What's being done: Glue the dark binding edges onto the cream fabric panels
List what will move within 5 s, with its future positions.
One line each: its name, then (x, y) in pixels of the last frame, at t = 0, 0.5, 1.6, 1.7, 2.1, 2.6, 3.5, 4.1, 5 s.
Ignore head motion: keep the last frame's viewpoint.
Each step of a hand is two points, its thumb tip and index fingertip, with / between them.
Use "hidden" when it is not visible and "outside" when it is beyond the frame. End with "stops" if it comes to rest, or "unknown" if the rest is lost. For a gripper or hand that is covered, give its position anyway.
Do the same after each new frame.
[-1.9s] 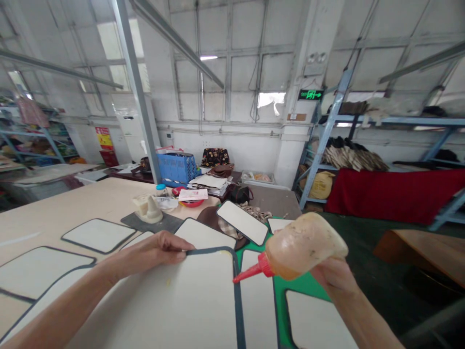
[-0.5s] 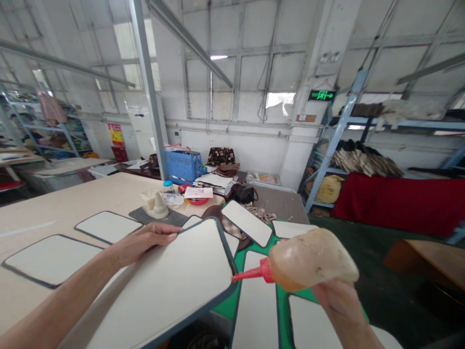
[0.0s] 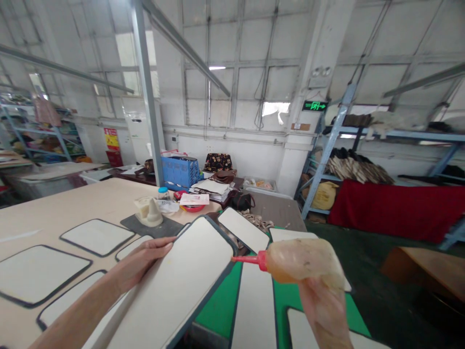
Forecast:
glue squeeze bottle with red nozzle: (298, 262) (285, 253) (272, 266) (273, 267) (274, 276) (276, 290) (281, 288) (245, 298) (236, 258)
long cream panel with dark binding: (176, 286) (186, 282) (174, 305) (175, 306) (172, 311) (169, 306) (174, 266) (181, 248) (201, 233)
left hand: (178, 246)/(184, 240) (183, 246)/(185, 239) (174, 245)/(174, 249) (171, 246)/(174, 250) (174, 246)/(173, 246) (168, 244)/(172, 243) (150, 240)/(158, 238) (150, 240)/(157, 230) (181, 254)/(183, 250)
right hand: (308, 268)/(319, 247) (296, 255)/(301, 239) (283, 269)/(282, 248) (283, 271)/(282, 249) (284, 284)/(280, 255) (286, 298)/(279, 261) (291, 295)/(297, 269) (264, 296)/(274, 272) (251, 254)/(246, 249)

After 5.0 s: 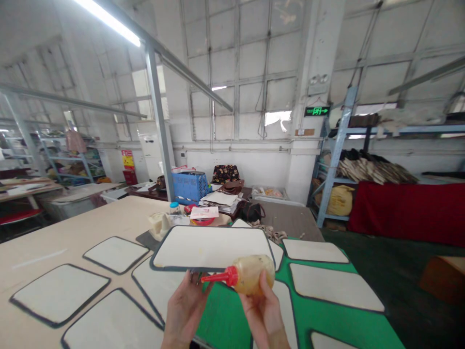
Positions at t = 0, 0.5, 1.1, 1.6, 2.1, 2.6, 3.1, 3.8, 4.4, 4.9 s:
glue squeeze bottle with red nozzle: (248, 274) (241, 283) (298, 252) (295, 240) (311, 259) (320, 268) (318, 269) (307, 261) (298, 267) (293, 276)
long cream panel with dark binding: (212, 248) (208, 255) (173, 286) (162, 312) (161, 318) (162, 314) (175, 300) (195, 287) (200, 289) (196, 298)
left hand: (194, 271)/(195, 267) (205, 229)/(207, 218) (196, 246)/(205, 241) (190, 263)/(204, 259) (189, 265)/(204, 261) (183, 262)/(198, 256) (179, 261)/(194, 251) (189, 260)/(197, 250) stops
right hand: (263, 270)/(258, 264) (256, 277)/(252, 265) (314, 250)/(306, 238) (307, 238)/(305, 226) (325, 264)/(320, 248) (330, 277)/(326, 248) (331, 274)/(334, 248) (317, 263)/(326, 244) (309, 271)/(319, 251) (302, 279)/(312, 257)

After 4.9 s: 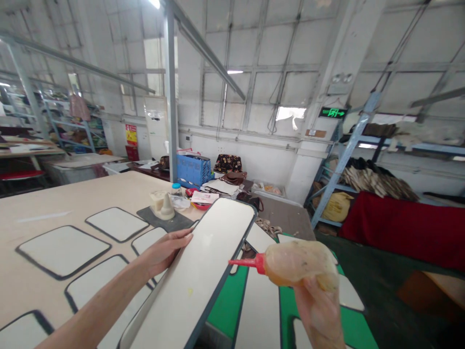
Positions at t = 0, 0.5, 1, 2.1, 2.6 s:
glue squeeze bottle with red nozzle: (295, 265) (290, 273) (288, 283) (268, 293) (251, 284)
right hand: (306, 269)/(316, 251) (302, 279)/(308, 255) (297, 290)/(305, 262) (285, 289)/(291, 260) (266, 280)/(272, 255)

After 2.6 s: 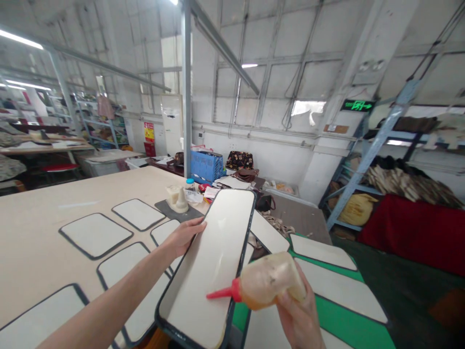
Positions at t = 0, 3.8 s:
glue squeeze bottle with red nozzle: (266, 281) (342, 269)
left hand: (212, 225)/(213, 218) (230, 312)/(228, 300)
right hand: (282, 280)/(289, 255) (360, 265)/(353, 256)

